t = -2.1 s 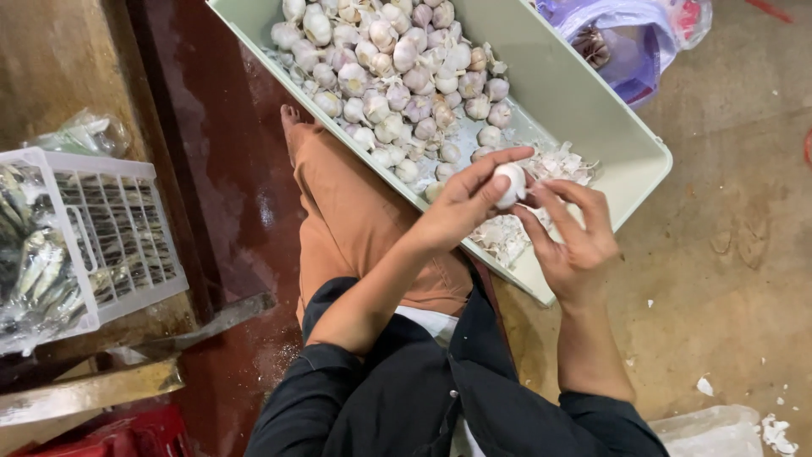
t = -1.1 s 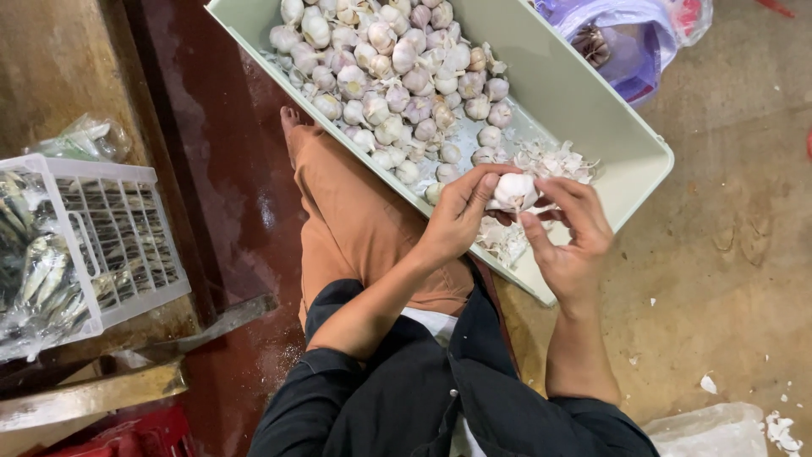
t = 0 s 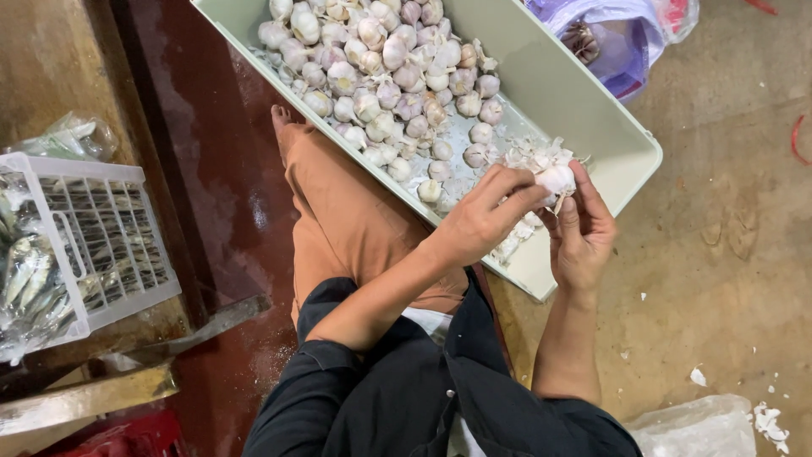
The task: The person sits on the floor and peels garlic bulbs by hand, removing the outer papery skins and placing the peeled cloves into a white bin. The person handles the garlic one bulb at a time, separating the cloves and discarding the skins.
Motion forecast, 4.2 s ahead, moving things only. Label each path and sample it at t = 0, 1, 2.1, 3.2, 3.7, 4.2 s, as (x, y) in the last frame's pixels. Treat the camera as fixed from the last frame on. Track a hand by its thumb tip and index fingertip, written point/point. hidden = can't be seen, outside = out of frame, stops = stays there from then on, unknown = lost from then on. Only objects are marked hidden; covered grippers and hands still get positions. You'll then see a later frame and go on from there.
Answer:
white garlic bulb: (556, 182) (533, 182) (533, 192) (527, 182) (535, 187) (536, 189)
left hand: (540, 197)/(549, 189) (531, 201)/(529, 160) (526, 206)/(525, 174) (514, 194)/(517, 156) (532, 210)/(530, 170) (527, 203)/(536, 164)
right hand: (570, 201)/(578, 168) (547, 204)/(569, 182) (559, 208)/(558, 215) (561, 194)/(566, 183) (559, 199)/(563, 199) (564, 195)/(567, 188)

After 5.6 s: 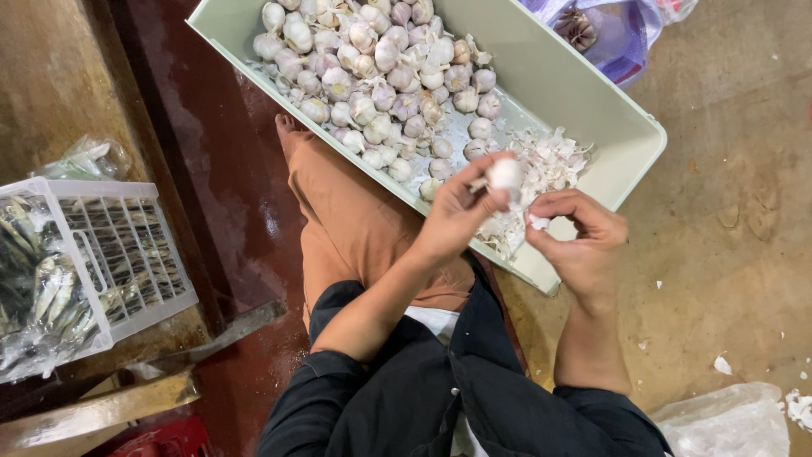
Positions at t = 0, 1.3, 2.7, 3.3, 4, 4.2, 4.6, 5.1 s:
white garlic bulb: (505, 178) (520, 188) (547, 179) (552, 187) (559, 193) (566, 173) (544, 177) (534, 183)
left hand: (505, 192)/(506, 156) (521, 209)/(518, 166) (509, 188)/(525, 181) (531, 192)/(537, 178) (521, 185)/(534, 177) (497, 179)/(517, 147) (543, 195)/(548, 146) (536, 195)/(544, 152)
right hand: (517, 218)/(535, 210) (537, 204)/(554, 182) (551, 199)/(564, 164) (551, 208)/(572, 174) (573, 207)/(569, 169) (584, 189)/(581, 152) (549, 197)/(577, 173) (567, 175)/(573, 177)

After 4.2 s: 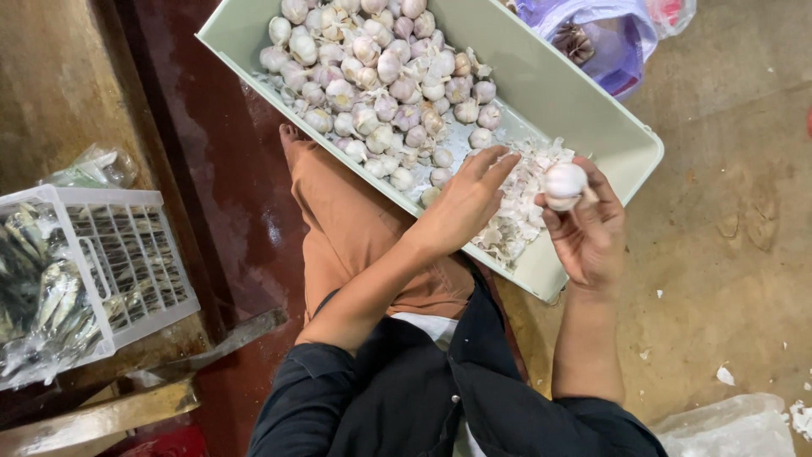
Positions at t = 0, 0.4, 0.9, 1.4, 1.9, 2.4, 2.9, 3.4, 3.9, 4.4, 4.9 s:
white garlic bulb: (565, 184) (542, 189) (533, 194) (522, 172) (526, 179) (526, 179) (529, 186) (531, 177) (530, 193) (525, 197) (535, 188)
left hand: (496, 190)/(516, 159) (541, 207)/(546, 159) (534, 206)/(542, 164) (509, 182)/(511, 162) (526, 197)/(504, 173) (529, 199)/(502, 171) (526, 205)/(513, 170) (528, 195)/(512, 164) (510, 198)/(518, 171) (510, 207)/(521, 182) (515, 197)/(515, 174)
right hand: (582, 200)/(579, 164) (548, 207)/(575, 185) (564, 186)/(570, 188) (567, 191)/(567, 191) (549, 195)/(558, 194) (551, 190)/(554, 195) (573, 164)/(575, 169) (514, 204)/(553, 165) (533, 210)/(547, 156) (532, 211)/(539, 158) (534, 203)/(550, 155)

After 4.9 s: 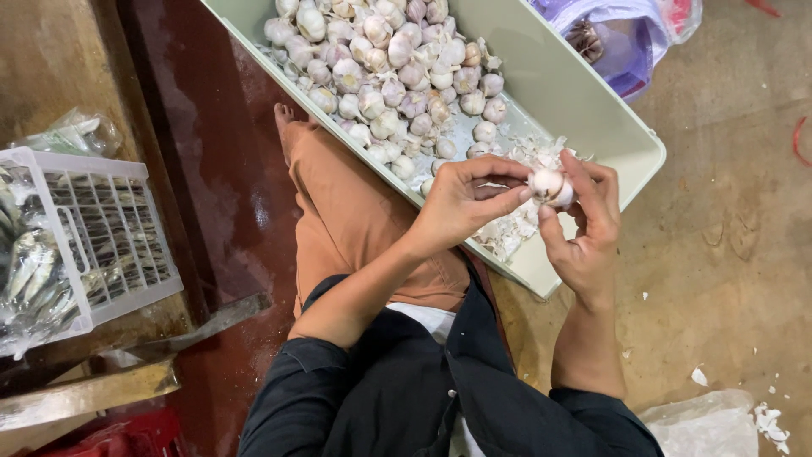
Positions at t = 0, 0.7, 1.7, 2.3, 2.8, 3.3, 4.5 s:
left hand: (530, 194)/(531, 171) (503, 179)/(502, 171) (534, 197)/(536, 172) (532, 195)/(535, 182) (537, 195)/(539, 174) (520, 183)/(531, 191) (524, 185)/(529, 176)
right hand: (547, 201)/(568, 154) (572, 204)/(574, 162) (542, 198)/(557, 158) (549, 205)/(560, 162) (552, 194)/(566, 154) (578, 192)/(563, 157) (576, 206)/(573, 168)

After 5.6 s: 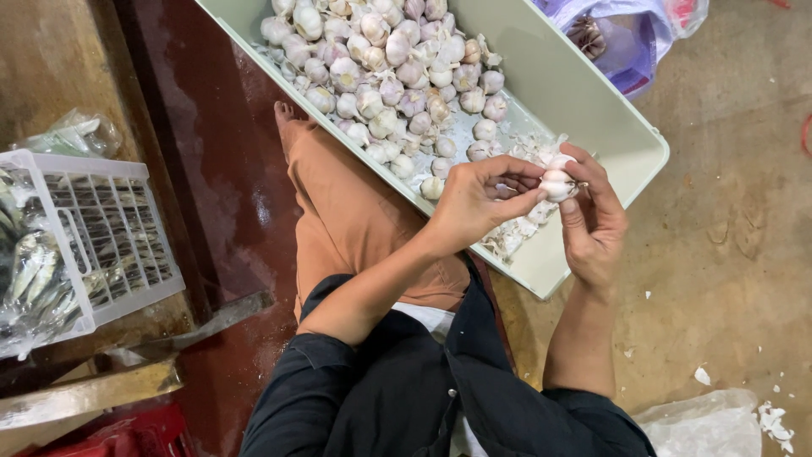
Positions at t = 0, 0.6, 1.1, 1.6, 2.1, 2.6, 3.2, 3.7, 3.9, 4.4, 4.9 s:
white garlic bulb: (558, 180) (565, 180) (555, 189) (554, 187) (539, 185) (542, 179) (536, 187) (535, 195) (534, 206) (522, 175) (526, 181)
left hand: (544, 197)/(545, 173) (542, 182)/(564, 158) (543, 193)/(544, 188) (550, 197)/(552, 194) (538, 199)/(546, 154) (540, 204)/(539, 157) (540, 204)/(538, 163) (536, 215)/(542, 173) (524, 223)/(540, 184) (522, 197)/(523, 157) (516, 202)/(520, 168)
right hand: (566, 195)/(571, 163) (593, 187)/(569, 161) (582, 193)/(559, 168) (580, 191)/(563, 173) (538, 207)/(561, 181) (561, 192)/(571, 191) (558, 193)/(559, 194) (566, 198)/(565, 199) (587, 182)/(587, 183) (526, 205)/(548, 160) (518, 202)/(533, 168)

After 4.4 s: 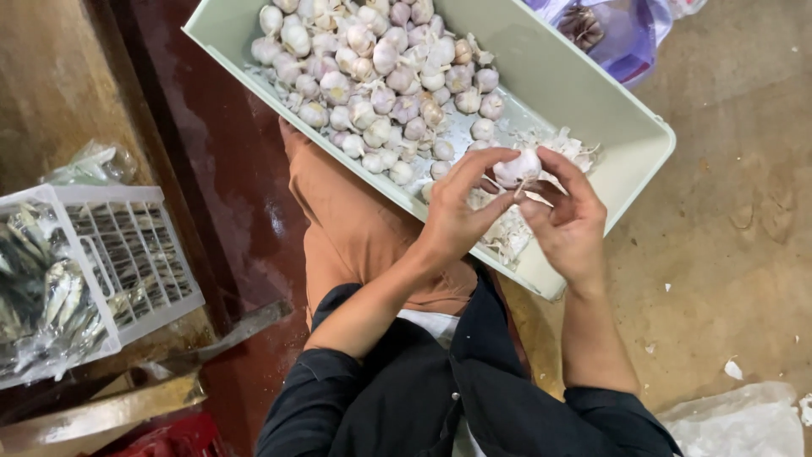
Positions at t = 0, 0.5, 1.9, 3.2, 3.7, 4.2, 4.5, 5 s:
white garlic bulb: (518, 169) (522, 176) (534, 187) (537, 177) (523, 174) (530, 164) (532, 171) (536, 179)
left hand: (519, 191)/(516, 151) (513, 197)/(515, 162) (517, 202)/(531, 166) (517, 175)/(523, 173) (531, 183)/(528, 146) (520, 169)/(525, 140) (528, 191)/(519, 157) (542, 207)/(525, 166)
right hand: (525, 200)/(546, 151) (515, 197)/(527, 161) (533, 205)/(548, 168) (544, 192)/(544, 155) (508, 197)/(545, 162) (562, 187)/(566, 182) (548, 193)/(562, 186) (553, 188)/(555, 188)

